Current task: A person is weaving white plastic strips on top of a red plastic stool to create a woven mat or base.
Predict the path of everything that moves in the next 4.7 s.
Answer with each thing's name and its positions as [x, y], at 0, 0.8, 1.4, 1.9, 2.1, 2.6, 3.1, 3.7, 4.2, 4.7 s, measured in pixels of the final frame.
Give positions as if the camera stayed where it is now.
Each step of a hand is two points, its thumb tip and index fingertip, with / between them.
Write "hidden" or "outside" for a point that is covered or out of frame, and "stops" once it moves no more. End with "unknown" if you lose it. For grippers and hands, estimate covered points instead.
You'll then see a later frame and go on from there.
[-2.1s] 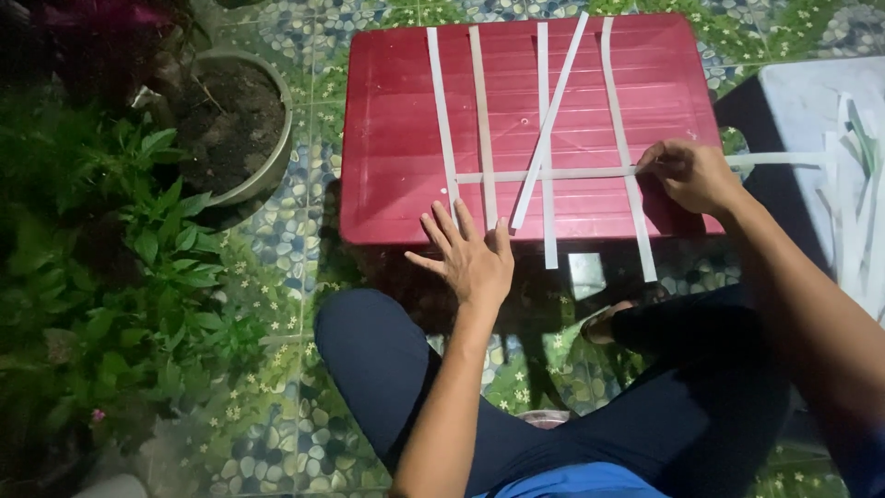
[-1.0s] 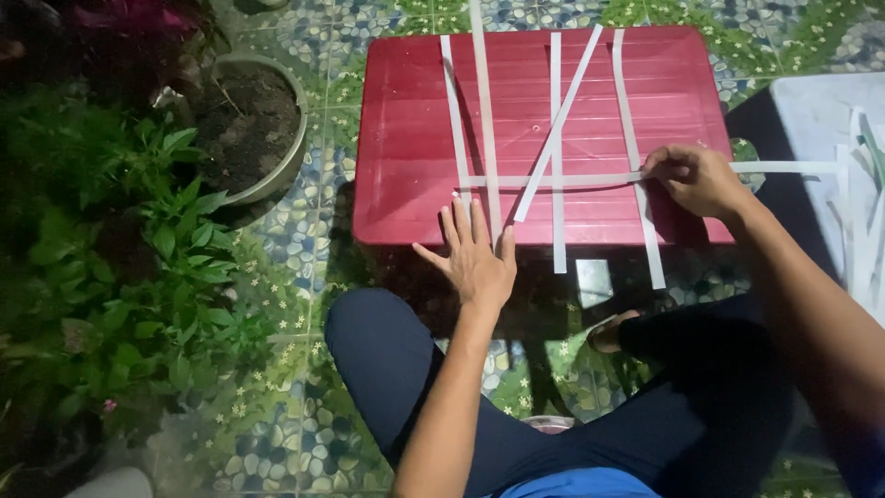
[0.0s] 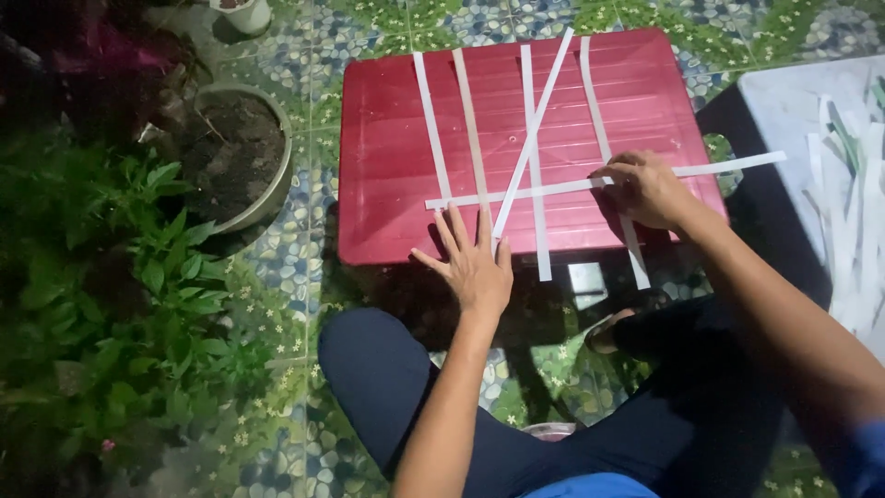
white plastic strip: [534, 131] [548, 122] [559, 126] [559, 126] [561, 125] [577, 126] stops
right hand: [606, 190]/[593, 177] [531, 227]/[532, 210] [636, 232]/[632, 198] [595, 214]/[597, 186] [567, 224]/[564, 202] [617, 221]/[615, 190] [619, 222]/[615, 205] [658, 184]/[650, 182] [642, 194]/[629, 183] [638, 194]/[623, 182]

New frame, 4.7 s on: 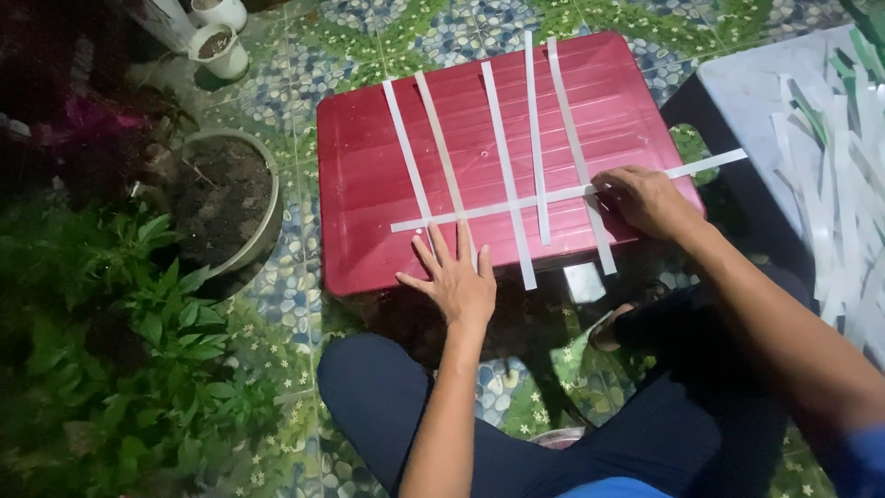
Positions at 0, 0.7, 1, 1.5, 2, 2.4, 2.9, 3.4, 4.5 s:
white plastic strip: [535, 138] [535, 138] [535, 138] [535, 138] [535, 139] [540, 147] [539, 148] [539, 149] [545, 154]
right hand: [611, 194]/[594, 184] [606, 193]/[596, 194] [608, 197]/[599, 196] [608, 197]/[597, 196] [540, 235]/[540, 196] [571, 239]/[558, 214] [563, 246]/[554, 212] [551, 253]/[547, 206] [614, 247]/[608, 229]

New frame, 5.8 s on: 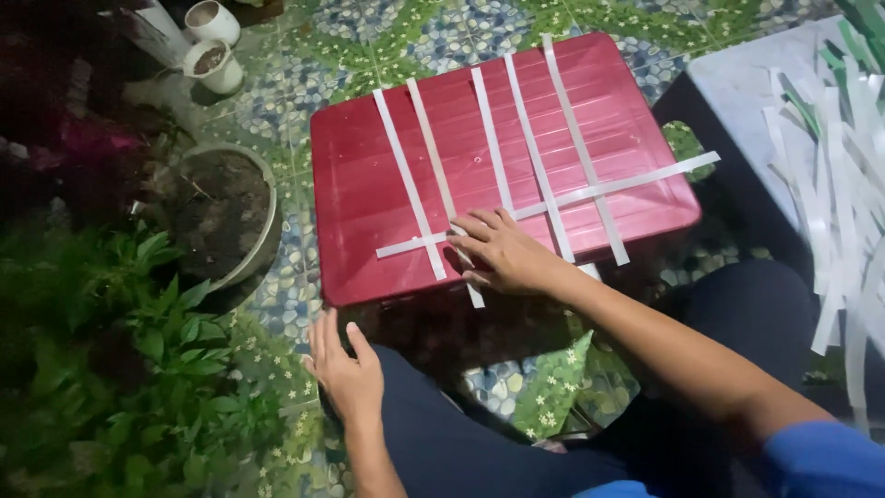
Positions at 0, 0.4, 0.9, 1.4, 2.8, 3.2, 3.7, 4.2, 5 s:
long white plastic strip: hidden hidden hidden hidden [851, 215] [814, 169] [681, 98] [650, 79] [664, 105]
left hand: [351, 329]/[337, 311] [356, 351]/[347, 343] unknown
right hand: [467, 276]/[449, 240] [477, 260]/[469, 224] [797, 165]/[828, 134] [752, 214]/[794, 199] [860, 203]/[850, 207] [817, 174]/[805, 165] [685, 94]/[676, 83] [656, 81]/[642, 71] [668, 102]/[655, 94]

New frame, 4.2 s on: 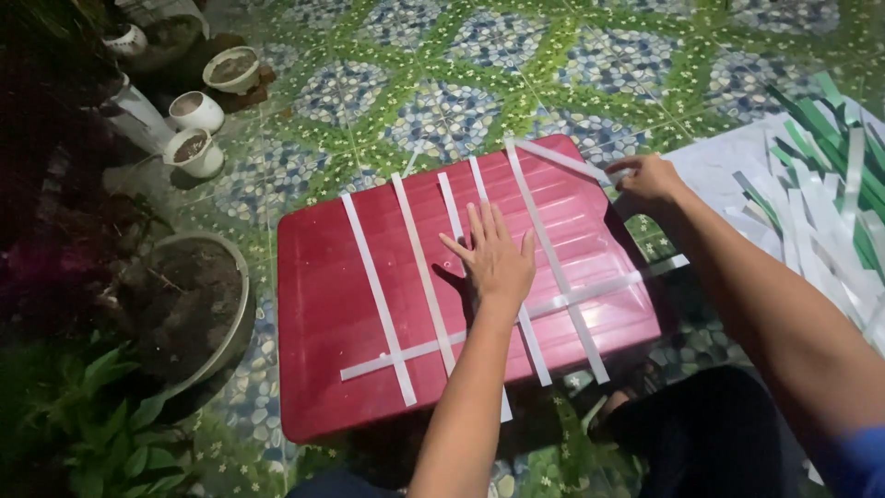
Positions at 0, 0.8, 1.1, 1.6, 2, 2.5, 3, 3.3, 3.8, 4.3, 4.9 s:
white plastic strip: [463, 252] [463, 252] [463, 252] [463, 252] [463, 252] [463, 252] [463, 252] [463, 252] [463, 252] [463, 252] [458, 293]
translucent white plastic strip: [549, 255] [549, 255] [559, 272] [556, 269] [553, 266] [547, 265] [543, 269] [537, 272] [542, 278] [542, 279] [552, 284]
long white plastic strip: [613, 180] [629, 203] [630, 200] [640, 223] [641, 227] [631, 226] [624, 221] [618, 221] [616, 226] [618, 242] [599, 249]
left hand: [533, 232]/[494, 208] [542, 242]/[531, 210] [560, 250]/[543, 222] [554, 241]/[533, 211] [551, 243]/[543, 208] [548, 243]/[544, 206] [537, 253]/[543, 210] [538, 251]/[526, 212] [534, 253]/[533, 212] [543, 246]/[507, 224] [552, 243]/[534, 211]
right hand: [618, 182]/[604, 172] [632, 201]/[619, 192] [636, 202]/[623, 189] [657, 225]/[639, 218] [659, 228]/[636, 221] [647, 225]/[624, 222] [638, 221]/[618, 216] [623, 219]/[611, 215] [627, 230]/[600, 222] [624, 251]/[602, 240] [602, 263]/[584, 244]

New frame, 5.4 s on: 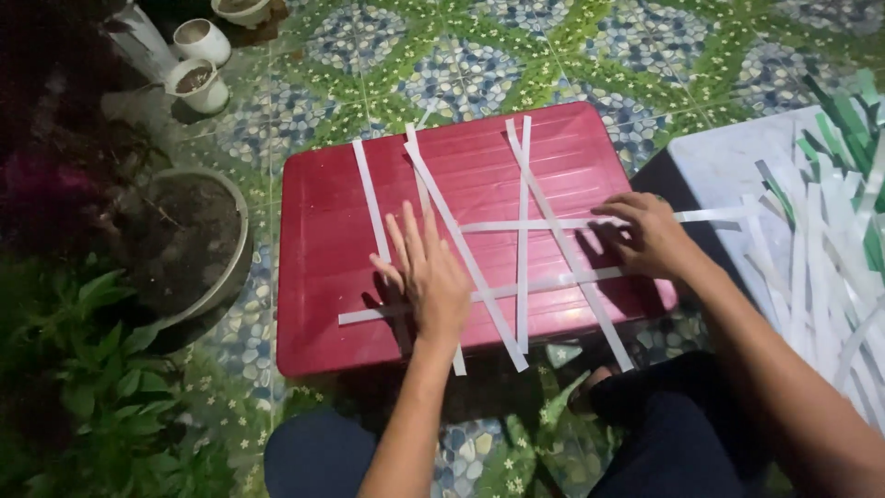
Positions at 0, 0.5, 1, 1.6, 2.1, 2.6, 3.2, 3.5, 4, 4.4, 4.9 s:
cream plastic strip: [430, 221] [430, 221] [425, 239] [424, 233] [432, 239] stops
white plastic strip: [465, 252] [465, 252] [465, 252] [465, 252] [450, 259] [444, 265] [422, 283] stops
long white plastic strip: [607, 221] [596, 224] [594, 230] [590, 223] [575, 229] [565, 229] [564, 228] [559, 228] [546, 236] [535, 242] [529, 241]
left hand: [444, 246]/[430, 212] [452, 276]/[444, 247] [466, 275]/[455, 247] [450, 266]/[429, 237] [438, 274]/[424, 247] [435, 265]/[418, 239] [358, 261]/[359, 228] [371, 261]/[377, 230] [367, 262]/[374, 235] [367, 264]/[373, 227] [368, 265]/[377, 236]
right hand: [606, 239]/[590, 214] [506, 245]/[497, 229] [494, 237]/[489, 230] [487, 240]/[483, 239] [477, 252]/[474, 240] [469, 259]/[464, 245] [485, 255]/[475, 243] [480, 254]/[473, 247] [466, 262]/[458, 267] [462, 269]/[445, 265] [467, 263]/[454, 261]

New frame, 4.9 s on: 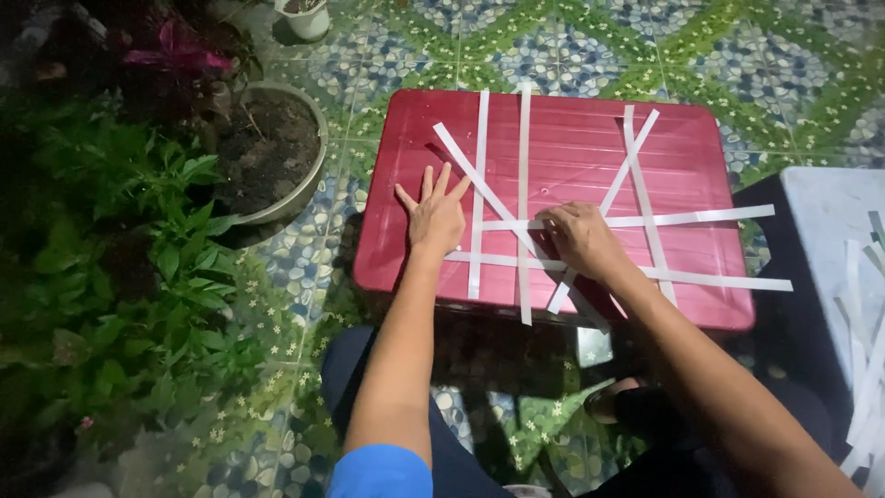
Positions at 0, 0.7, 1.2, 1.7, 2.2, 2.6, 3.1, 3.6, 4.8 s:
translucent white plastic strip: [649, 221] [649, 221] [649, 221] [649, 221] [649, 221] [649, 221] [649, 221] [649, 221] [631, 236]
long white plastic strip: [625, 221] [611, 223] [600, 224] [593, 224] [587, 223] [572, 224] [569, 223] stops
left hand: [455, 206]/[469, 182] [454, 206]/[470, 183] [467, 189]/[470, 180] [456, 185]/[467, 178] [463, 197]/[467, 181] stops
right hand: [550, 229]/[539, 224] [551, 233]/[543, 219] [543, 233]/[537, 217] [544, 231]/[535, 219] [545, 229]/[537, 218] [530, 233]/[524, 221] [540, 236]/[534, 223] [543, 315]/[557, 286] [637, 295]/[650, 275]

